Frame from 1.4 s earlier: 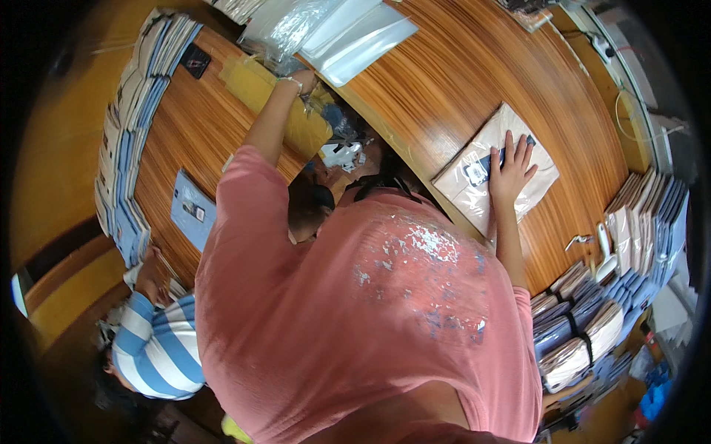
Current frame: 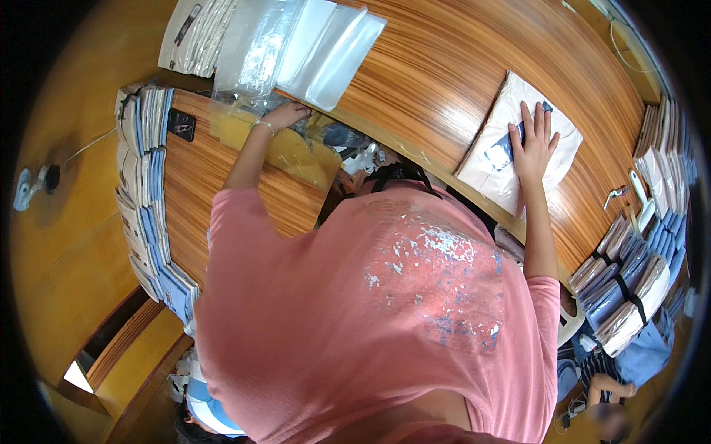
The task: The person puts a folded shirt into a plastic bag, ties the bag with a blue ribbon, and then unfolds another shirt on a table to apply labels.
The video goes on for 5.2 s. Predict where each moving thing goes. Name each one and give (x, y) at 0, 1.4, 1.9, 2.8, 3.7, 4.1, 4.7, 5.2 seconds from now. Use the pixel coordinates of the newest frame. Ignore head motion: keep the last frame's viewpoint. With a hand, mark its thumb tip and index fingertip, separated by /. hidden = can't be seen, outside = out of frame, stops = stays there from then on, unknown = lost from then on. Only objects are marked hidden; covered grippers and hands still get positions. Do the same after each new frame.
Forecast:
long blue ribbon: hidden (550, 171) (466, 86) (469, 106) (453, 105) stops
thread snips: (615, 196) (615, 196) (615, 196) (607, 194) (401, 145) (403, 141) (625, 199) (625, 199)
left hand: (306, 114)/(305, 110) (461, 151)/(447, 156) (430, 70)/(412, 71) (376, 92)/(371, 96) (379, 108)/(376, 110) (361, 114)/(355, 104) (495, 159)/(511, 132) (498, 154)/(506, 114)

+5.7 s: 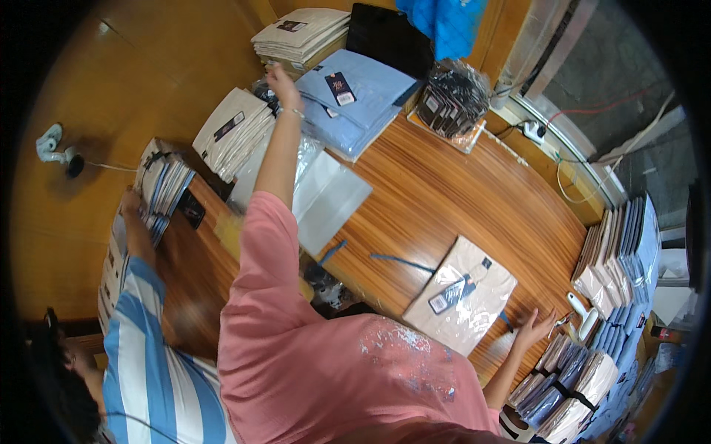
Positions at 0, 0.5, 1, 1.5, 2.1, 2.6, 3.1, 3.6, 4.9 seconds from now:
bagged cream shirt: (300, 28) (303, 27) (298, 28) (303, 29) (290, 36) (260, 40) (326, 100) (483, 212) (505, 213)
left hand: (273, 63)/(285, 67) (287, 31)/(292, 37) (277, 32)/(282, 34) (285, 32)/(288, 35) (276, 53)/(281, 51) (252, 67)/(260, 61) (276, 126)/(297, 125) (450, 185)/(452, 187) (433, 302)/(448, 283)
right hand: (538, 309)/(557, 308) (537, 339)/(550, 337) (537, 328)/(545, 325) (540, 333)/(547, 331) (543, 328)/(549, 325) (558, 315)/(565, 310) (461, 122)/(426, 122) (509, 260)/(503, 248) (525, 208)/(505, 210)

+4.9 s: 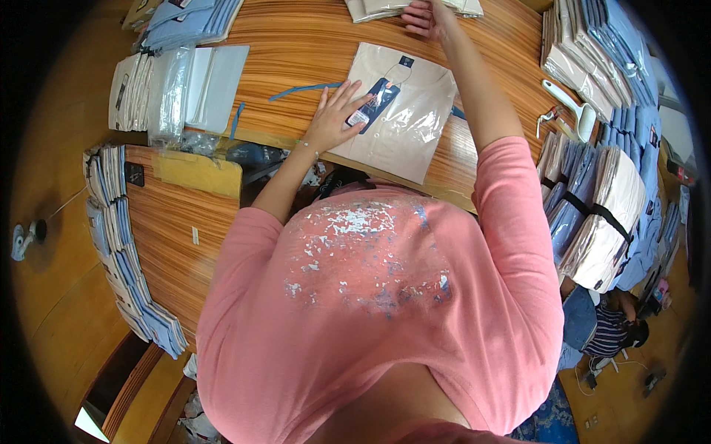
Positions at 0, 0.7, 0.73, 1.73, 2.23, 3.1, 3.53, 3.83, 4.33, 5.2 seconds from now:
bagged cream shirt: (411, 6) (450, 25) (458, 26) (398, 109) (402, 112) (402, 112) hidden hidden hidden hidden
bagged cream shirt: hidden (353, 12) (353, 12) (353, 12) (432, 12) (396, 109) (393, 110) (393, 110) (393, 110) hidden
bagged cream shirt: hidden hidden hidden hidden hidden (367, 16) (405, 14) (414, 9) (387, 26) (395, 99)
bagged cream shirt: hidden hidden hidden hidden hidden hidden hidden (347, 7) (369, 10) (393, 14)
left hand: (363, 122)/(369, 94) (302, 87)/(304, 76) (302, 84)/(304, 73) (363, 91)/(351, 64) (375, 40)/(369, 28) (356, 115)/(352, 82) (350, 121)/(332, 89) (361, 81)/(340, 44) (382, 5)/outside (345, 109)/(330, 77)
right hand: outside/(414, 5) (489, 48)/(477, 43) (497, 54)/(487, 49) (479, 30)/(488, 30) (445, 14)/(445, 17) (498, 65)/(497, 71) (458, 1)/outside (460, 2)/outside (432, 2)/(423, 4) (452, 3)/(462, 7)

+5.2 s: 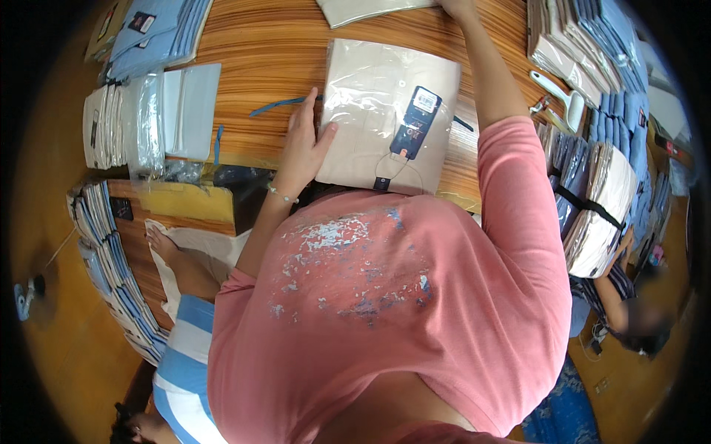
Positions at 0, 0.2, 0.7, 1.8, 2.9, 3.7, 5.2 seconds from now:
bagged cream shirt: (389, 117) (380, 130) (380, 130) hidden hidden hidden hidden
bagged cream shirt: (372, 10) (348, 23) hidden (386, 113) stops
left hand: (334, 123)/(314, 90) (335, 122)/(322, 95) (340, 115)/(342, 93) (338, 92)/(324, 62) (381, 104)/(393, 77) (378, 80)/(383, 55) (386, 49)/(384, 37)

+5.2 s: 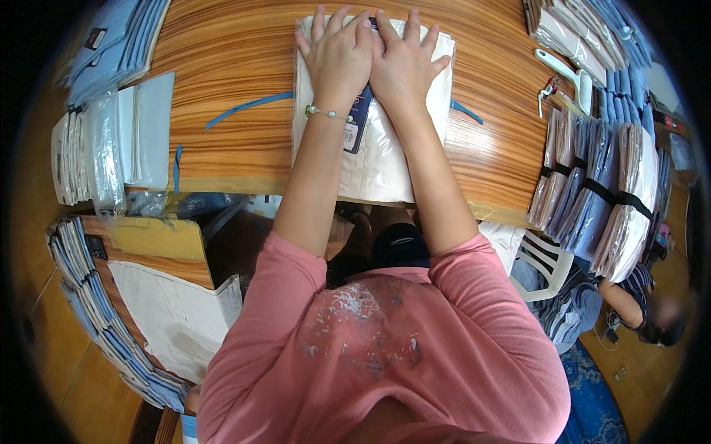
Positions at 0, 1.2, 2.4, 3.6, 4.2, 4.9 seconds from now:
bagged cream shirt: (372, 109) (373, 103) (374, 111) (373, 115) (372, 125) (379, 115)
left hand: (366, 25)/(362, 13) (328, 39)/(325, 38) (302, 168)/(280, 138) (304, 175)/(286, 151) (301, 179)/(281, 150) (245, 116)/(238, 111)
right hand: (368, 35)/(379, 13) (440, 46)/(436, 35) (409, 182)/(451, 137) (401, 187)/(443, 156) (407, 192)/(434, 167) (466, 143)/(464, 143)

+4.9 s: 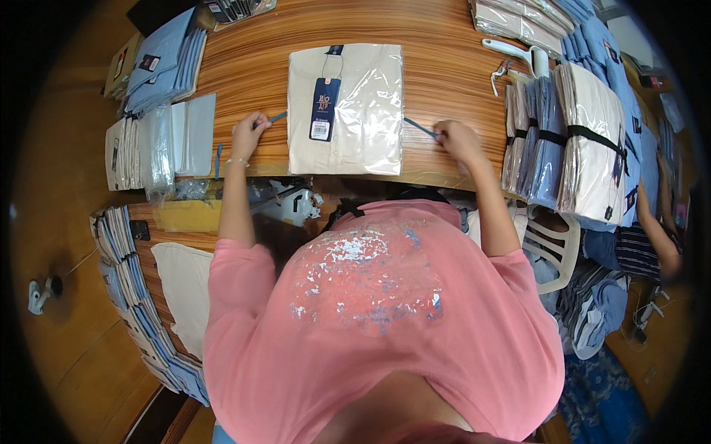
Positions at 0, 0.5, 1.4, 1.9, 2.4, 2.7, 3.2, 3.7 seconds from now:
long blue ribbon: (278, 117) (273, 118) (294, 98) (305, 103) (308, 97) (312, 96) (365, 121) (368, 116)
left hand: (269, 122)/(264, 119) (239, 129)/(237, 126) (343, 99)/(341, 102) (359, 110)/(357, 106) (367, 111)/(365, 100) (374, 119)/(372, 99) (374, 109)/(369, 80) (380, 108)/(373, 102)
right hand: (438, 128)/(438, 129) (471, 124)/(471, 122) (374, 92)/(376, 91) (364, 110)/(364, 104) (361, 90)/(365, 90) (343, 103)/(349, 104) (370, 101)/(370, 95) (390, 108)/(391, 110)

